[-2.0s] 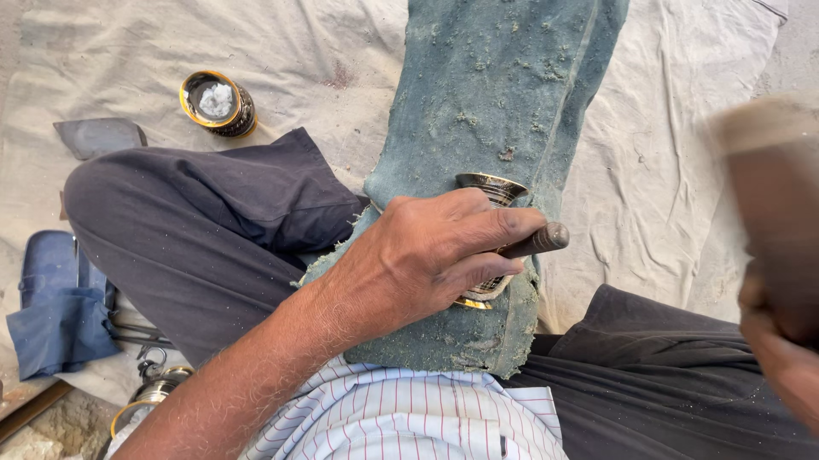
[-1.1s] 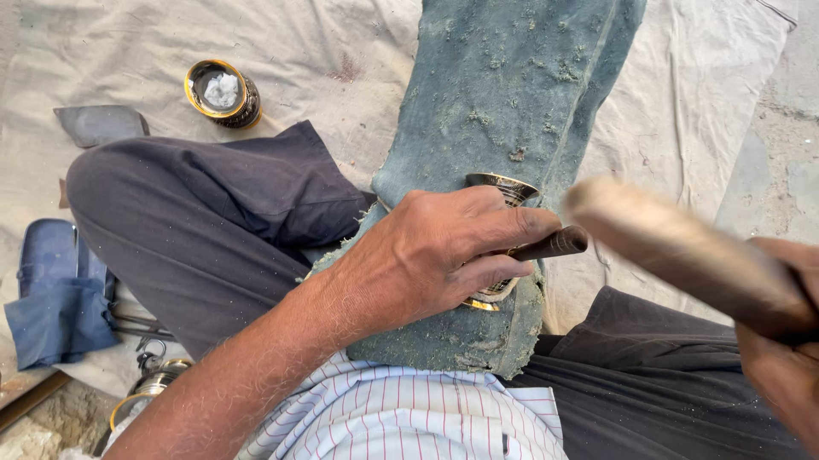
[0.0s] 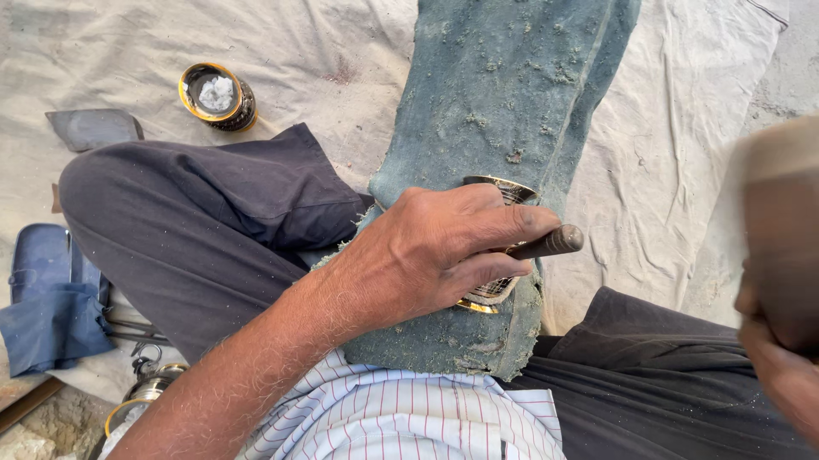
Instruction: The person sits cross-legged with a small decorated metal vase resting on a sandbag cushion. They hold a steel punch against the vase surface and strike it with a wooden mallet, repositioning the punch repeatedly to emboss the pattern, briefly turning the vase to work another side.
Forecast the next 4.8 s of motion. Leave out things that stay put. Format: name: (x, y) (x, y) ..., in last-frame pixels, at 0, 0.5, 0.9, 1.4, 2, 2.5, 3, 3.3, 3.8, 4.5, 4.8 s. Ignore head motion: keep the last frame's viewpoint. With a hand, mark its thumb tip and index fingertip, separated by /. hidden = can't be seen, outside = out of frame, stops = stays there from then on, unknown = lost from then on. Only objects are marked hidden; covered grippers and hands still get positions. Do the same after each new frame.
wooden mallet: (783, 230) (697, 263) (799, 182) (687, 222) (757, 166) (684, 202) (697, 200) (714, 197) (706, 229) (704, 224) (794, 165)
steel punch: (545, 244) (549, 243) (538, 206) (536, 214) (532, 214) (531, 212) (534, 213) (539, 212) (544, 212) (550, 212) (551, 211)
black and gold engraved vase: (491, 243) (495, 241) (503, 243) (503, 240) (494, 240) (493, 238) (494, 235) (495, 234) (499, 231) (505, 229) (508, 228)
left hand: (521, 279)/(556, 219) (535, 272)/(564, 218) (535, 250)/(544, 187) (531, 254)/(539, 192) (523, 250)/(529, 195) (518, 251)/(532, 192) (521, 249)/(535, 193) (524, 250)/(540, 194) (530, 254)/(543, 194) (538, 252)/(552, 192) (539, 254)/(560, 191)
right hand: (741, 308)/(741, 267) (748, 302)/(749, 260) (758, 291)/(759, 250) (761, 266)/(762, 225) (752, 269)/(759, 232) (749, 274)/(750, 218) (758, 274)/(766, 267) (754, 277)/(758, 265) (753, 279)/(753, 245) (763, 275)/(758, 234) (768, 284)/(769, 244)

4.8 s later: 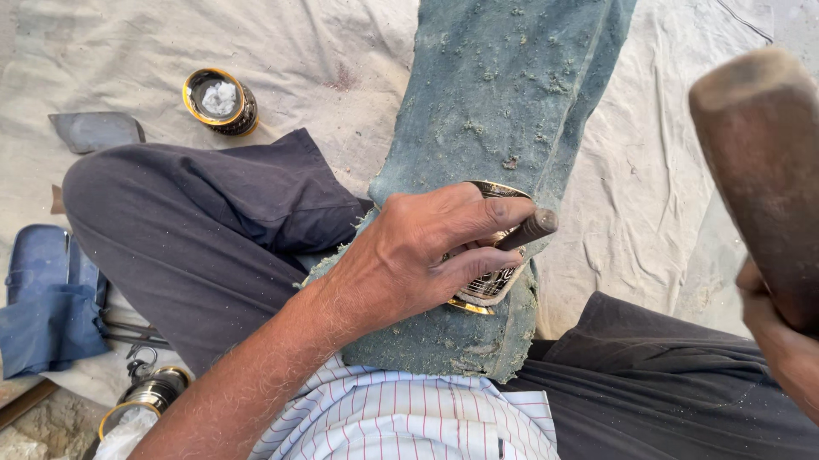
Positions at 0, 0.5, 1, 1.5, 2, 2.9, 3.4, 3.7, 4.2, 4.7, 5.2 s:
wooden mallet: (768, 185) (691, 240) (735, 225) (736, 193) (684, 227) (685, 242) (663, 195) (676, 154) (734, 119) (695, 253) (753, 227)
steel punch: (526, 231) (528, 238) (525, 238) (532, 218) (531, 227) (528, 236) (505, 219) (503, 218) (504, 232) (521, 251) (530, 247)
left hand: (515, 272)/(533, 213) (513, 268)/(529, 214) (515, 267)/(542, 211) (522, 257)/(537, 197) (520, 264)/(535, 205) (514, 267)/(531, 214) (509, 257)/(504, 203) (508, 256)/(507, 202) (511, 269)/(514, 216) (510, 288)/(531, 229) (516, 280)/(531, 228)
right hand: (745, 300)/(745, 261) (751, 301)/(742, 258) (751, 305)/(736, 257) (746, 305)/(737, 253) (743, 309)/(737, 251) (732, 323)/(734, 260) (722, 297)/(721, 228) (680, 269)/(672, 193) (731, 309)/(738, 238) (695, 345)/(710, 257) (690, 332)/(702, 276)

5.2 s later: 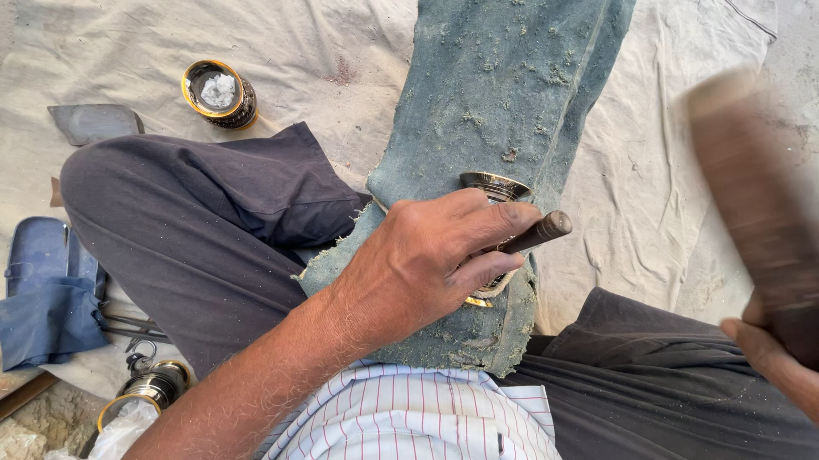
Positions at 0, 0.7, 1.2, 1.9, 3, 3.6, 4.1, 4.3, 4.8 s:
wooden mallet: (761, 217) (735, 250) (687, 267) (789, 188) (716, 251) (769, 237) (800, 311) (704, 242) (769, 218)
right hand: (696, 325)/(708, 268) (738, 329)/(758, 337) (713, 322)/(729, 323) (718, 323)/(731, 313) (695, 310)/(704, 300) (703, 310)/(720, 310) (728, 325)/(749, 334) (726, 315)/(745, 326) (716, 307)/(734, 310)

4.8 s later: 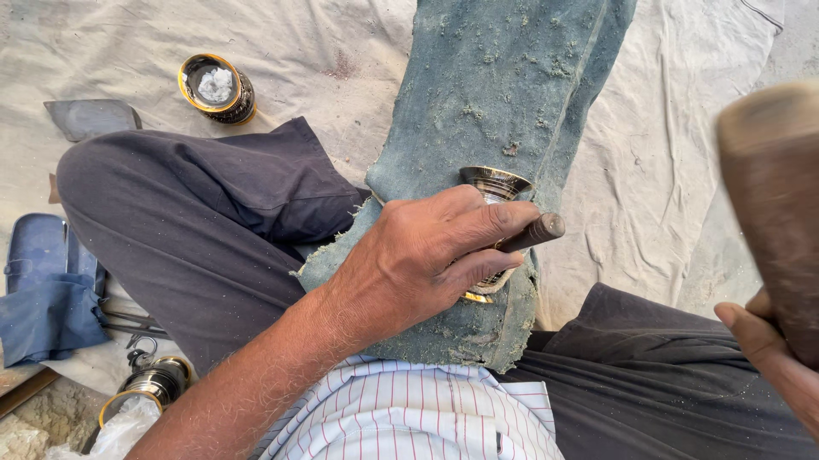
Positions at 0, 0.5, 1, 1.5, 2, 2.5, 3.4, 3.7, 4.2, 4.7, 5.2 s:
wooden mallet: (778, 217) (789, 204) (777, 393) (678, 449) outside outside (694, 205) (745, 182) (777, 194) (717, 218) (663, 241)
steel punch: (531, 234) (536, 234) (386, 199) (278, 201) (247, 189) (186, 203) (492, 176) (521, 172) (557, 209) (553, 204) (546, 211)
left hand: (517, 269)/(538, 210) (520, 269)/(539, 210) (438, 221)/(417, 173) (270, 213)/(263, 190) (251, 201)/(231, 180) (213, 208)/(187, 191) (484, 225)/(498, 161) (517, 220)/(528, 151) (530, 242)/(565, 184) (531, 237)/(568, 181) (524, 239)/(561, 186)
right hand: (722, 308)/(741, 311) (720, 315)/(737, 311) (679, 338)/(711, 340) (581, 392)/(611, 393) (545, 396)/(574, 402) (521, 408)/(559, 408) (626, 297)/(641, 229) (623, 294)/(649, 251) (690, 272)/(705, 242) (692, 272)/(699, 243) (686, 269)/(698, 241)

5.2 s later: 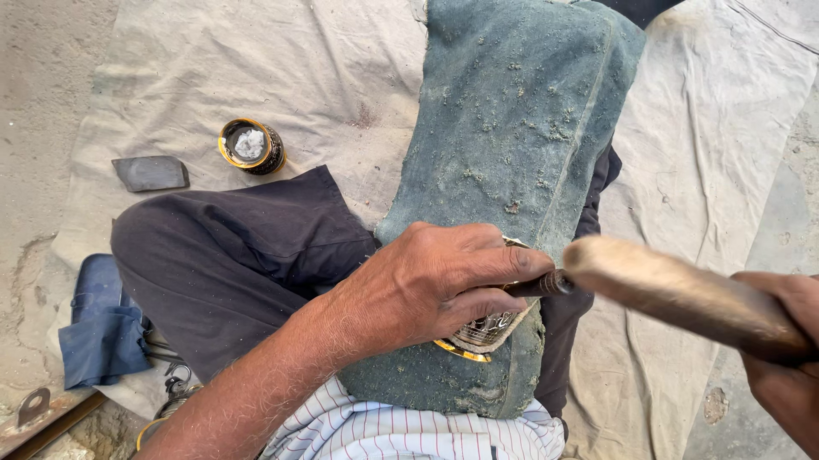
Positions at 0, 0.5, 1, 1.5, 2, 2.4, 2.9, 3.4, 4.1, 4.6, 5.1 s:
wooden mallet: (688, 298) (771, 274) (752, 336) (697, 304) (724, 297) (703, 303) (759, 330) (732, 295) (740, 293) (807, 306) (720, 295)
steel punch: (540, 285) (565, 268) (581, 279) (576, 280) (574, 276) (570, 275) (563, 273) (559, 273) (554, 271) stops
left hand: (520, 311)/(553, 262) (549, 302)/(576, 243) (557, 312)/(593, 264) (546, 312)/(584, 263) (547, 309)/(593, 257) (543, 306)/(586, 254) (533, 306)/(575, 254) (528, 306)/(569, 251) (519, 301)/(559, 251) (527, 297)/(569, 240) (522, 298)/(564, 243)
right hand: (716, 330)/(727, 300) (678, 328)/(697, 301) (693, 333)/(715, 304) (711, 360)/(721, 326) (698, 349)/(702, 323) (687, 343)/(697, 315) (703, 332)/(720, 310) (718, 340)/(730, 317) (715, 327)/(727, 304) (732, 347)/(743, 358) (728, 335)/(736, 319)

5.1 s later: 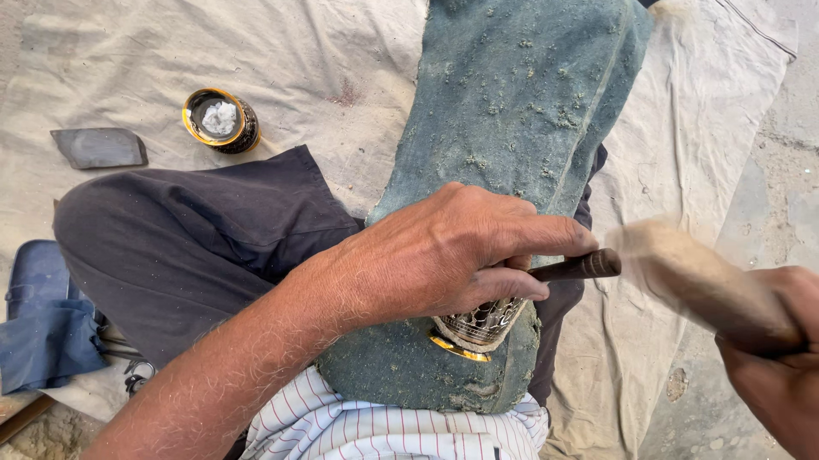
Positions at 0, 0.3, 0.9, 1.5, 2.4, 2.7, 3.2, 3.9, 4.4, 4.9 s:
wooden mallet: (710, 287) (789, 302) (785, 304) (800, 297) (644, 314) (642, 328) (744, 404) (709, 357) (666, 360) (763, 394)
steel punch: (575, 268) (573, 266) (572, 264) (577, 270) (521, 287) (546, 330) (582, 352) (585, 349) (577, 340) (580, 334)
black and gold engraved vase: (479, 303) (478, 303) (477, 302) (475, 301) (481, 303) (494, 316) (510, 328) (512, 321) (513, 314) (517, 320)
left hand: (543, 299)/(593, 241) (544, 297)/(595, 237) (536, 297)/(578, 247) (544, 302)/(597, 251) (511, 326)/(531, 263) (532, 365)/(552, 307) (548, 374)/(591, 331) (551, 368)/(590, 333) (551, 361)/(587, 325) (557, 358)/(596, 316)
right hand: (716, 327)/(726, 311) (718, 319)/(730, 316) (715, 315)/(733, 295) (711, 327)/(730, 304) (570, 351)/(595, 323) (579, 366)/(602, 329) (652, 429)/(681, 398) (664, 414)/(690, 379) (668, 411)/(695, 374) (691, 404)/(715, 425)

